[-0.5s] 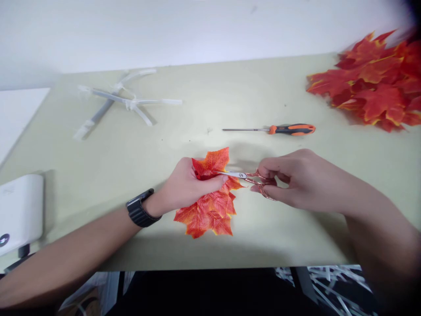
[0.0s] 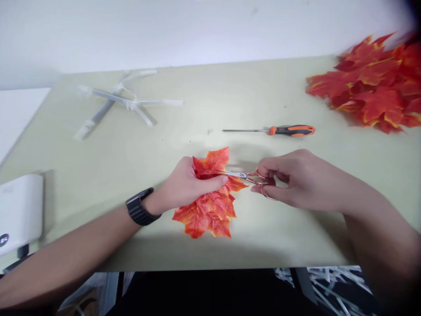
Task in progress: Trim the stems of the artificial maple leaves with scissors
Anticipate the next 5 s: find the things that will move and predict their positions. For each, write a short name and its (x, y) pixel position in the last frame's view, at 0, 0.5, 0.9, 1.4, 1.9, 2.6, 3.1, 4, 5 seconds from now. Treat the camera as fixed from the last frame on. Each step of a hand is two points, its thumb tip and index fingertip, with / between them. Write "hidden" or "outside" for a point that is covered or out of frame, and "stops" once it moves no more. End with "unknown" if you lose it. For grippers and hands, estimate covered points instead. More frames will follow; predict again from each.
orange-red maple leaf sprig: (210, 200) (208, 198) (206, 196) (201, 195) (198, 197) (196, 200) (196, 203) stops
rose-gold scissors: (249, 178) (251, 177) (251, 173) (252, 171) (257, 165) (250, 164) stops
left hand: (226, 179)/(213, 184) (225, 175)/(209, 182) (226, 173)/(214, 178) (224, 171)/(221, 175) (221, 174)/(218, 175) (219, 181)/(212, 178) (218, 188)/(213, 186) stops
right hand: (260, 189)/(267, 188) (261, 187)/(267, 188) (264, 184)/(269, 183) (261, 180)/(269, 178) (266, 169)/(264, 161) (260, 163)/(259, 159) (257, 167)/(256, 163) (257, 162)/(257, 162) (260, 159)/(260, 161)

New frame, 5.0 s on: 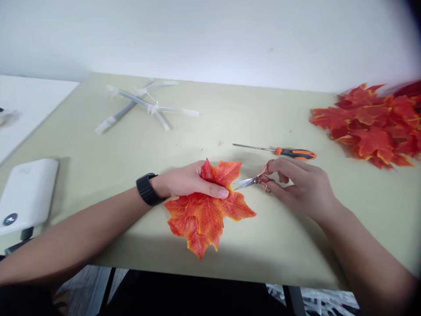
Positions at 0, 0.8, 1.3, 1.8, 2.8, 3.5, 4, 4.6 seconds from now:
left hand: (228, 197)/(224, 194) (228, 200)/(226, 197) (232, 196)/(228, 193) (234, 190)/(226, 187) (232, 189)/(229, 185) stops
right hand: (267, 175)/(268, 176) (267, 176)/(268, 177) (265, 174)/(269, 175) (268, 176)/(267, 178) (266, 181)/(263, 180) (265, 182)/(263, 182) stops

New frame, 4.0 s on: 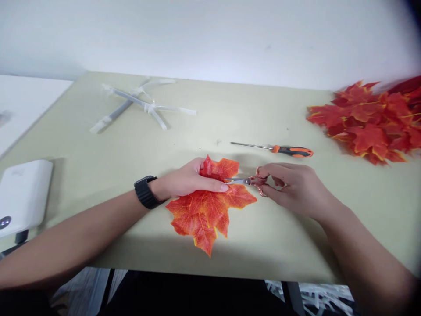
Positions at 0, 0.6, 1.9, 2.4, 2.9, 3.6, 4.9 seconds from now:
orange-red maple leaf sprig: (209, 204) (209, 202) (220, 194) (219, 191) (220, 192) (219, 191) (216, 189)
rose-gold scissors: (251, 182) (252, 180) (266, 161) (258, 178) (248, 181) (248, 183) (245, 180)
left hand: (232, 190)/(229, 187) (232, 188)/(230, 185) (233, 172)/(225, 179) (228, 165)/(224, 174) (230, 167)/(224, 171) (226, 164)/(220, 172) (220, 154)/(219, 165)
right hand: (263, 182)/(260, 184) (264, 180)/(260, 181) (263, 172)/(277, 176) (254, 191)/(270, 195) (252, 193)/(263, 197) (252, 196)/(263, 199) (252, 193)/(260, 196)

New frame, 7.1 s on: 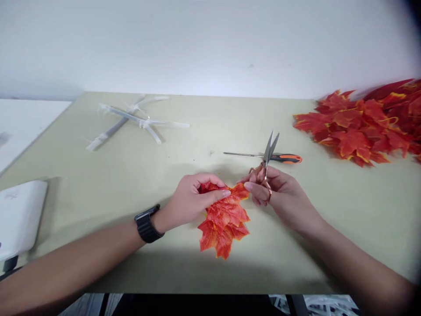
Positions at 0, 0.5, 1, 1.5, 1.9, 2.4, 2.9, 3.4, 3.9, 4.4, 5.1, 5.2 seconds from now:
rose-gold scissors: (265, 165) (239, 191) (238, 187) (236, 188) stops
left hand: (230, 192)/(226, 193) (224, 185)/(222, 182) (225, 185)/(223, 185) (228, 188)/(226, 187) stops
right hand: (244, 185)/(255, 185) (248, 204)/(256, 201) (248, 200)/(255, 196) (248, 203)/(251, 196) (248, 203)/(250, 196) (247, 202)/(251, 200) (246, 203)/(249, 202) (247, 201)/(249, 202) (247, 199)/(248, 201) (246, 203)/(249, 202) (247, 203)/(248, 206) (246, 203)/(248, 206)

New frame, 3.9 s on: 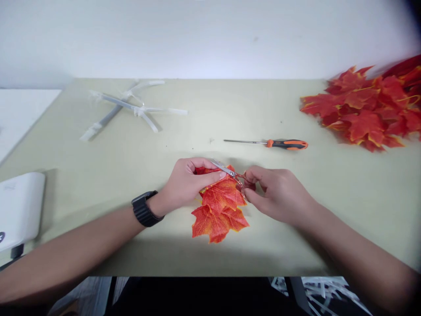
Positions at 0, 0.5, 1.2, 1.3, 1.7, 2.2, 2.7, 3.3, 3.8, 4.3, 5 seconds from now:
orange-red maple leaf sprig: (219, 205) (219, 204) (219, 203) (219, 204) (219, 203) (219, 203) (219, 200) (215, 193) (214, 194) (220, 185) (226, 187)
rose-gold scissors: (236, 176) (235, 177) (233, 178) (233, 178) (234, 178) (234, 177) (256, 158) (264, 152) (255, 163) (266, 154) (272, 149)
left hand: (228, 174)/(223, 176) (229, 177)/(226, 176) (227, 175)/(222, 176) (228, 176)/(223, 176) (228, 175)/(224, 176) (227, 176)/(222, 177) (227, 173)/(220, 174) (227, 173)/(218, 149) (227, 176)/(216, 142) (211, 156)/(209, 140) (223, 167)/(219, 144)
right hand: (248, 187)/(248, 189) (246, 191)/(249, 190) (247, 191)/(248, 194) (246, 191)/(248, 194) (247, 193)/(248, 193) (245, 190)/(247, 194) (246, 175)/(257, 169) (248, 168)/(257, 168) (241, 179)/(253, 178) (249, 168)/(263, 168) (252, 162)/(263, 164)

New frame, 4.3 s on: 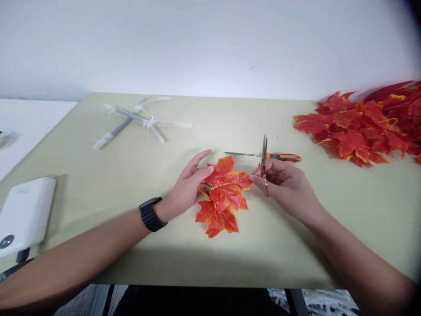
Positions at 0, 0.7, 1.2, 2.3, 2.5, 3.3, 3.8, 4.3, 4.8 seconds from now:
orange-red maple leaf sprig: (222, 194) (228, 196) (229, 200) (228, 202) (225, 202) (210, 213) (214, 217) (222, 206) (221, 209)
rose-gold scissors: (264, 167) (268, 162) (270, 163) (269, 161) (267, 162) (256, 178) (257, 178) (265, 173) (266, 174)
left hand: (214, 167)/(212, 152) (225, 177)/(221, 156) (231, 189)/(229, 168) (228, 191)/(226, 187) (223, 190)/(221, 189) (230, 191)/(218, 195) (235, 199)/(223, 199) (220, 181)/(218, 158) (236, 205)/(235, 196)
right hand: (249, 179)/(261, 179) (251, 174)/(262, 175) (250, 175)/(263, 177) (251, 173)/(261, 178) (250, 177)/(260, 181) (248, 195)/(262, 195) (242, 197)/(250, 195) (242, 192)/(252, 192) (242, 193)/(253, 193)

